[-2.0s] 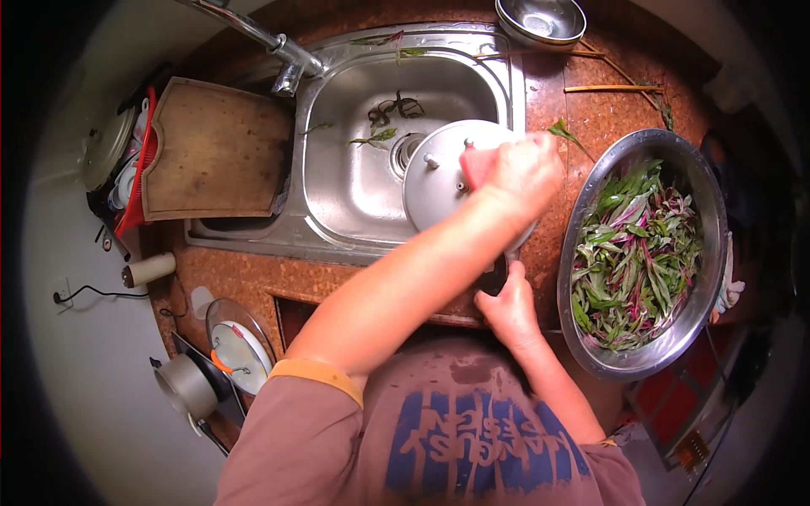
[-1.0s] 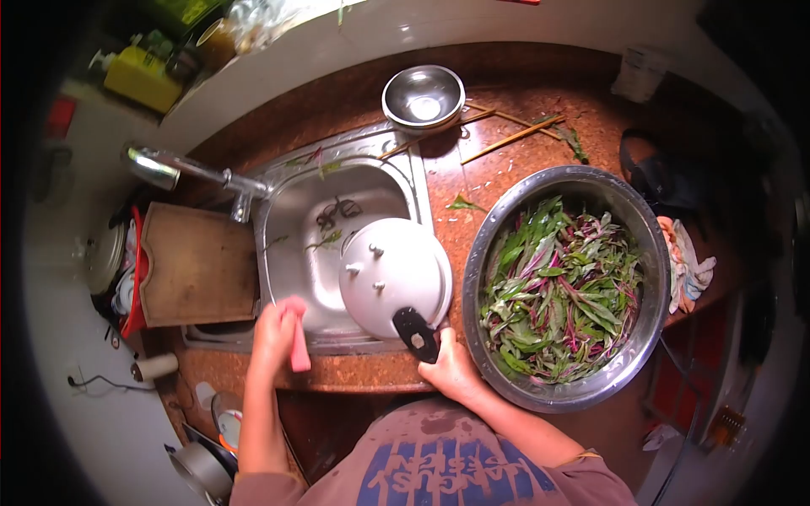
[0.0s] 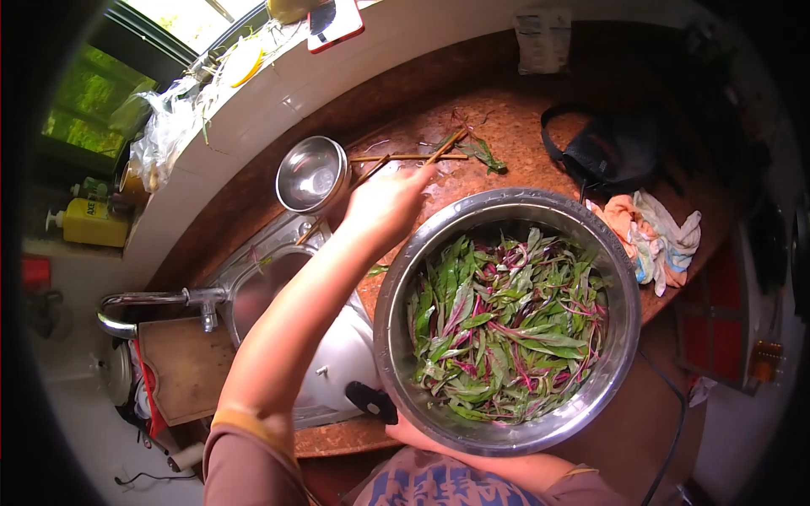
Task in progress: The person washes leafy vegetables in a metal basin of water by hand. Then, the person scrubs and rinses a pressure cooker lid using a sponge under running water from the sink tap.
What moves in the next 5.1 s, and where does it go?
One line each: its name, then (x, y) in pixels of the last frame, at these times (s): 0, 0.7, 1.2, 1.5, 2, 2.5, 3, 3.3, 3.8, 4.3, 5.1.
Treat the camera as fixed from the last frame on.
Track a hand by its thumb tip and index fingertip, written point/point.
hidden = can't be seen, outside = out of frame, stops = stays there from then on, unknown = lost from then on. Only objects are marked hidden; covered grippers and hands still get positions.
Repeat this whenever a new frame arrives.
pressure cooker lid with black handle: (339, 364) (335, 358) (361, 345) (352, 338) (339, 340) (341, 344) (334, 352) (334, 350) (325, 344) (323, 341) (338, 357)
black and steel pressure valve weight: hidden hidden (260, 389) (259, 432) (296, 444) (310, 441) hidden hidden hidden hidden hidden
broad-leaf sprig with long purple stem: (481, 152) (441, 95) (240, 347) (243, 397) (281, 410) (307, 417) hidden hidden hidden hidden hidden
wooden chopstick: (443, 149) (432, 197) (391, 248) stops
left hand: (418, 199)/(427, 172) (421, 109)/(427, 108) (240, 371)/(252, 361) (246, 416)/(257, 404) (284, 429)/(299, 416) (295, 428)/(297, 418) (414, 388)/(404, 327) (429, 376)/(442, 330) (454, 342)/(459, 317) (451, 346)/(473, 309) (226, 349)/(219, 332)
right hand: (389, 425)/(391, 407) (396, 431)/(392, 405) (390, 422)/(396, 392) (388, 422)/(396, 394) (383, 422)/(385, 390) (387, 420)/(390, 390) (395, 425)/(397, 396) (396, 425)/(397, 397) (403, 422)/(403, 394) (406, 420)/(406, 393) (382, 426)/(388, 398)

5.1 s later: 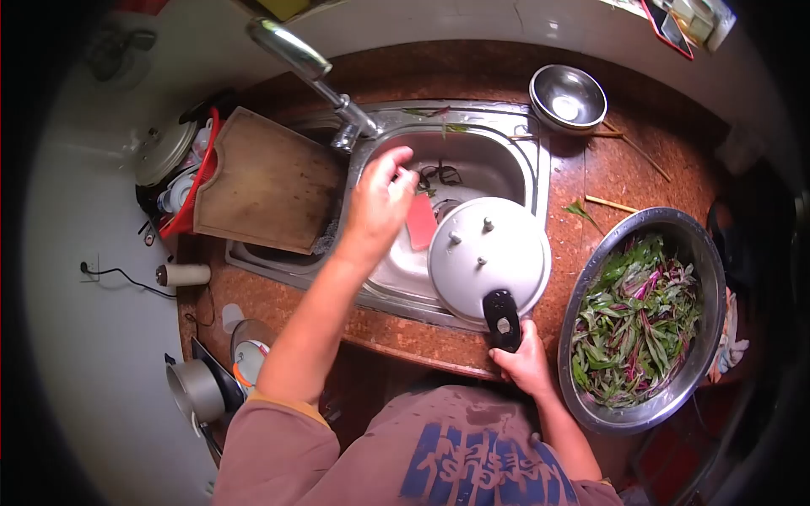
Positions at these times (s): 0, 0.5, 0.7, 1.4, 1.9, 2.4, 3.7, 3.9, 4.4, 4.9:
pressure cooker lid with black handle: (489, 261) (488, 260) (488, 259) (488, 260) (488, 260) (490, 259) (489, 259) (493, 260) (496, 246) (465, 221)
black and steel pressure valve weight: hidden hidden hidden (451, 175) hidden hidden (428, 225) (430, 257) hidden hidden
small narrow-leaf sprig with purple stem: (437, 116) (437, 116) (437, 116) (437, 116) (437, 116) (443, 117) (461, 212) (470, 245) (547, 281) hidden
left hand: (413, 177)/(409, 155) (349, 162)/(347, 159) (380, 165)/(373, 156) (458, 164)/(466, 162) (446, 162)/(455, 164) (438, 117)/(432, 113) (447, 207)/(447, 201) (448, 231)/(454, 221) (532, 271)/(537, 253) (533, 308)/(546, 282)
right hand: (492, 351)/(508, 327) (491, 351)/(509, 323) (491, 352)/(509, 324) (492, 351)/(508, 327) (492, 350)/(509, 328) (492, 350)/(509, 329) (493, 348)/(509, 329) (494, 349)/(508, 328) (494, 349)/(510, 323) (460, 306)/(477, 290)

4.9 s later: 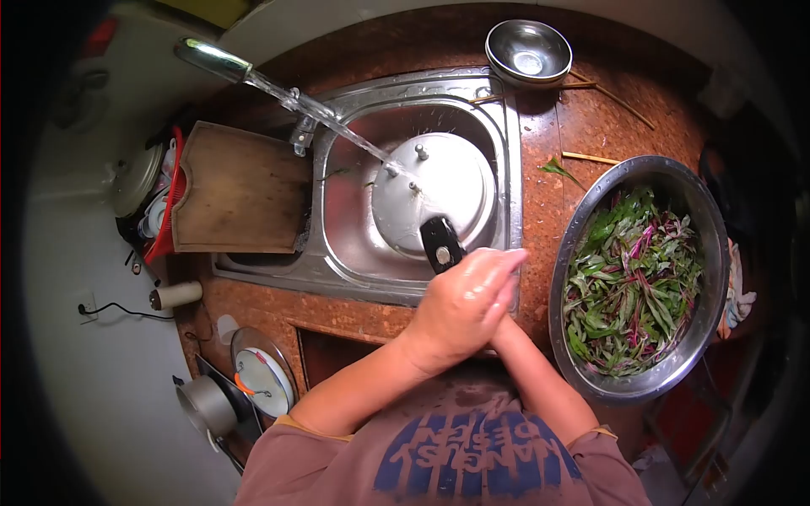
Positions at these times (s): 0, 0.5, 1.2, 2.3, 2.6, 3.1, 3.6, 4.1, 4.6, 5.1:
pressure cooker lid with black handle: (433, 196) (402, 166) (433, 196) (446, 188) (451, 183) (452, 182) (438, 202) (421, 169) (432, 204) (427, 171)
pink sponge: (385, 191) (385, 191) (385, 191) (385, 191) (396, 201) (397, 193) (463, 174) (462, 171) (391, 168) (404, 191)
left hand: (510, 282)/(520, 252) (425, 279)/(428, 265) (458, 162)/(450, 151) (409, 203)/(407, 193) (394, 204)/(377, 198) (398, 208)/(390, 183) (459, 173)/(460, 167) (455, 175)/(456, 167) (394, 161)/(396, 165) (404, 206)/(400, 191)
right hand: (440, 285)/(457, 267) (414, 223)/(431, 232) (437, 261)/(456, 262) (441, 258)/(469, 243) (448, 260)/(477, 239) (434, 245)/(453, 229) (419, 256)/(434, 239) (425, 262)/(446, 228) (440, 290)/(457, 257) (430, 257)/(442, 235)

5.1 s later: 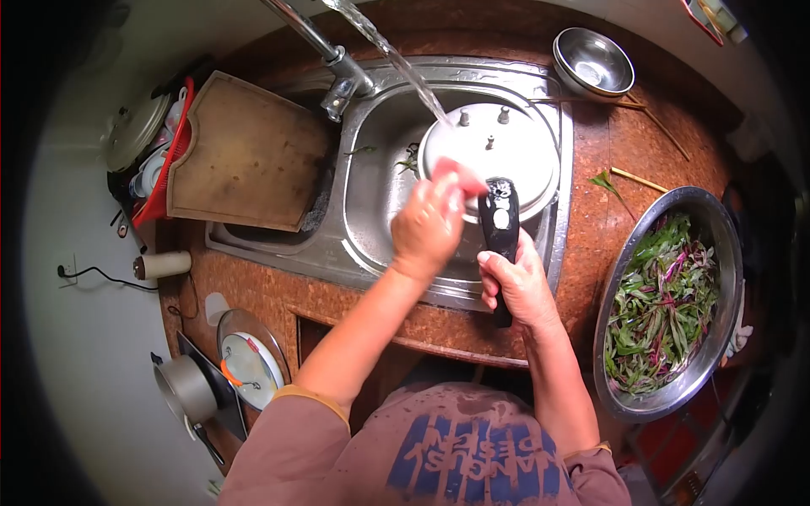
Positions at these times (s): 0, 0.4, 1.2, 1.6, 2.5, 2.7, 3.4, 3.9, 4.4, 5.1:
pressure cooker lid with black handle: (490, 161) (484, 159) (474, 202) (461, 187) (499, 193) (498, 195) (492, 201) (497, 193) (476, 136) (481, 167)
pink sponge: (458, 178) (468, 210) (525, 144) (438, 114) (476, 139) (493, 202) (461, 211) (407, 221) (440, 217) (440, 217)
left hand: (454, 195)/(452, 178) (463, 232)/(459, 219) (519, 149)/(509, 145) (416, 110)/(428, 128) (458, 166)/(457, 143) (476, 224)/(483, 213) (457, 222)/(448, 214) (410, 225)/(396, 197) (396, 240)/(387, 218) (369, 130)/(355, 121)
right hand: (482, 256)/(493, 233) (479, 251)/(489, 232) (475, 299)/(503, 250) (519, 293)/(530, 238) (488, 268)/(510, 225) (489, 268)/(509, 230) (484, 271)/(505, 240) (482, 259)/(506, 232) (472, 219)/(480, 193) (478, 243)/(508, 220)

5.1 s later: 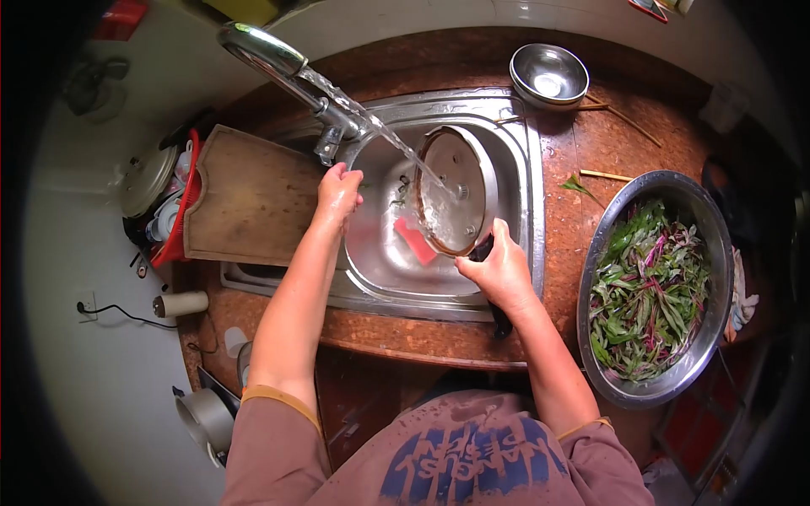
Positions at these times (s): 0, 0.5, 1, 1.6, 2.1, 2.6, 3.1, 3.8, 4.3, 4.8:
pressure cooker lid with black handle: (454, 191) (459, 201) (433, 225) (436, 227) (450, 218) (453, 222) (448, 227) (445, 216) (428, 238) (419, 240)
black and steel pressure valve weight: hidden hidden (406, 258) (388, 246) (371, 234) (403, 237) (430, 240) (481, 183) stops
left hand: (358, 170)/(346, 163) (351, 157)/(348, 166) (425, 210)/(435, 222) (404, 243)/(412, 239) (388, 246)/(380, 200) (449, 234)/(466, 212) (443, 237)/(446, 224) (422, 259)/(398, 206) (425, 303)/(415, 275) (447, 303)/(420, 255)
right hand: (460, 258)/(486, 234) (489, 274)/(505, 228) (480, 293)/(488, 241) (464, 304)/(480, 289) (487, 298)/(507, 274) (486, 304)/(504, 278) (486, 302)/(503, 280) (483, 311)/(491, 286) (477, 356)/(476, 302) (476, 355)/(473, 307)

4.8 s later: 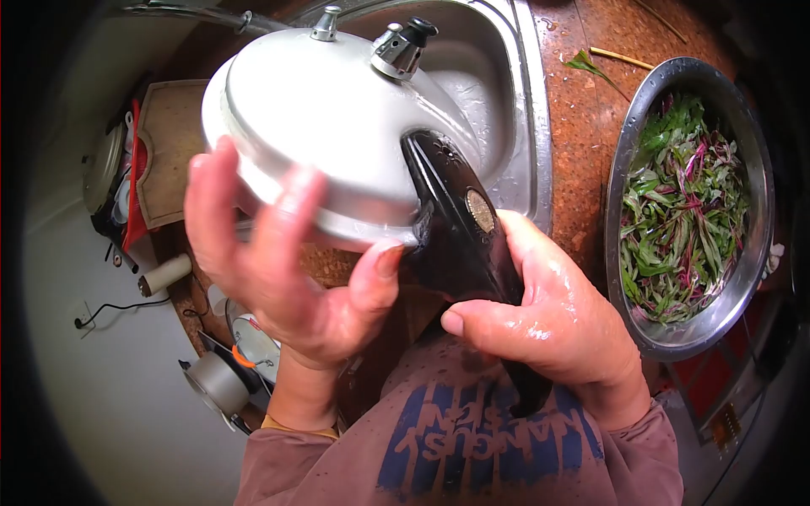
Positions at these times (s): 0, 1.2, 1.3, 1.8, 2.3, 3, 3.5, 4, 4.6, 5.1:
pressure cooker lid with black handle: (339, 137) (421, 86) (423, 85) (419, 71) (428, 70) (431, 88) (444, 90) (447, 89) (449, 80) (427, 69)
pink sponge: hidden (379, 126) (376, 127) (403, 147) (396, 84) (412, 150) (426, 89) (423, 134) (428, 105) (449, 119)
left hand: (379, 236)/(295, 158) (422, 140)/(395, 121) (423, 136)/(393, 119) (413, 135)/(383, 127) (424, 105)/(426, 84) (411, 130)/(410, 118) (426, 89)/(418, 89) (426, 136)/(426, 129) (428, 95)/(431, 93) (442, 117)/(436, 117)
right hand: (448, 315)/(446, 231) (450, 171)/(460, 175) (451, 167)/(460, 172) (442, 146)/(449, 148) (444, 146)/(448, 150) (438, 149)/(442, 151) (434, 153)/(440, 156) (435, 150)/(433, 151) (433, 163)/(440, 132) (430, 174)/(443, 126)

